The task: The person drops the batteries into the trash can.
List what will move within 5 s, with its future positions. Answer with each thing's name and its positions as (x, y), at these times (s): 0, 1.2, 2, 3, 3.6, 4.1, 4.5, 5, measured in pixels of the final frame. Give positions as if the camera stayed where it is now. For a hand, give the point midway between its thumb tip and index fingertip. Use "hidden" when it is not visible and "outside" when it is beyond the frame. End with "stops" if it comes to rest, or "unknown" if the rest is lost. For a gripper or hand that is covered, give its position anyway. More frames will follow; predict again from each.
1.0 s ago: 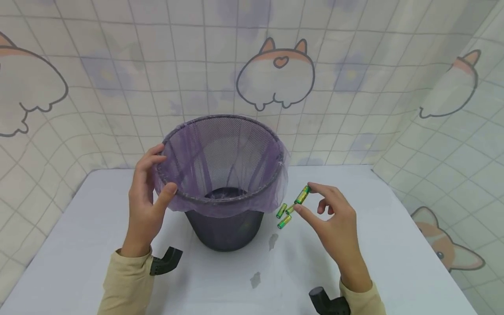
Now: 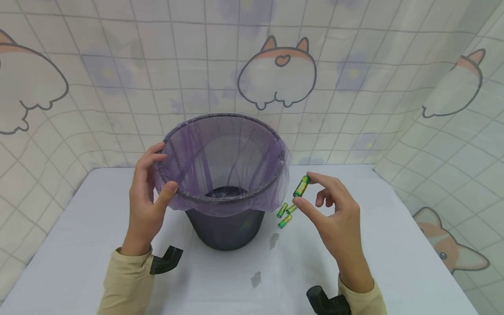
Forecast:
green and gold battery: (302, 186) (281, 169) hidden hidden hidden hidden hidden hidden
right hand: (299, 187) (280, 170) (281, 172) (296, 181) (298, 186) (297, 190) (297, 192) (294, 196)

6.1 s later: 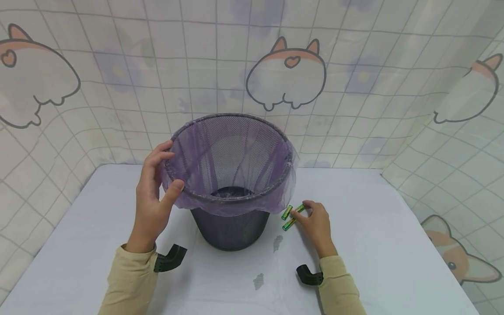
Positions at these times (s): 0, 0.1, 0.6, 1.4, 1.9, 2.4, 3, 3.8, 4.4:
green and gold battery: (299, 209) (299, 209) (299, 208) (303, 200) (308, 194) (311, 188) (316, 185) (309, 182) (301, 178)
right hand: (295, 206) (295, 206) (295, 205) (299, 198) (303, 192) (306, 187) (311, 184) (306, 180) (298, 177)

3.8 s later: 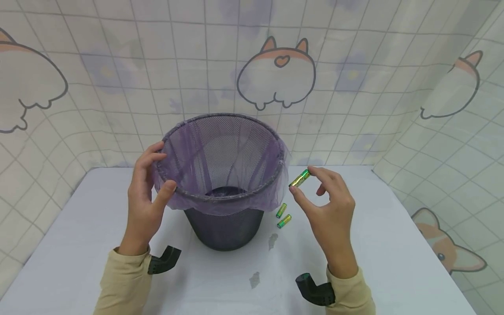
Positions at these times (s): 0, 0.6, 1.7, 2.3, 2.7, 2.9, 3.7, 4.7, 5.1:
green and gold battery: (300, 179) (292, 174) (290, 168) (287, 164) (277, 163) (274, 163) hidden hidden hidden
right hand: (298, 178) (290, 174) (287, 168) (284, 164) (275, 163) (273, 164) (293, 170) (295, 182) (294, 184)

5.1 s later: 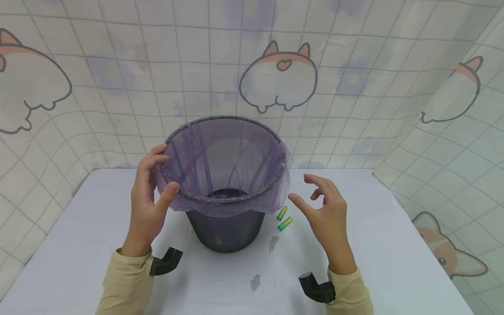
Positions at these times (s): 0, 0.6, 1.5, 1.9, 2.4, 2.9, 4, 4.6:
right hand: (296, 186) (296, 189) (291, 193) (290, 196) (285, 200) (283, 203) (279, 209) (281, 207)

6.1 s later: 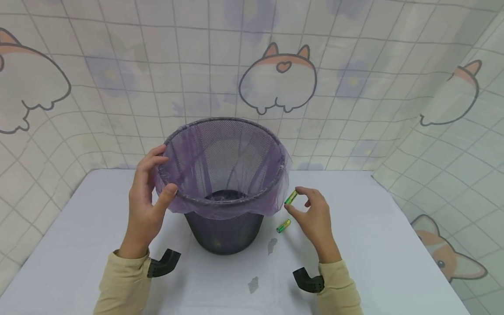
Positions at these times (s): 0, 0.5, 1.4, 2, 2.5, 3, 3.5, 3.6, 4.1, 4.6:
green and gold battery: (291, 198) (295, 193) (300, 189) (301, 189) (301, 188) (298, 187) (294, 182) (293, 181) (286, 177) (284, 173)
right hand: (289, 196) (293, 192) (298, 189) (300, 189) (299, 189) (296, 187) (293, 182) (292, 181) (285, 177) (283, 174)

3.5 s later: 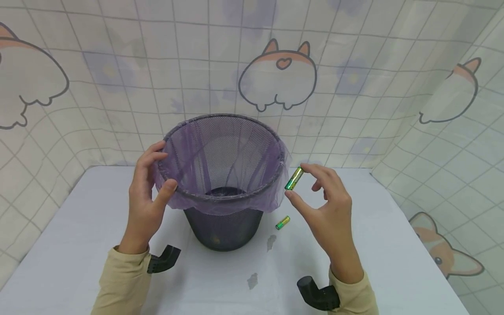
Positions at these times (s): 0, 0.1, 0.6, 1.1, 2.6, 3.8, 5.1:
green and gold battery: (294, 179) (293, 178) (286, 174) (284, 170) hidden hidden hidden
right hand: (293, 179) (292, 178) (285, 174) (283, 170) (291, 176) (289, 193) (289, 203)

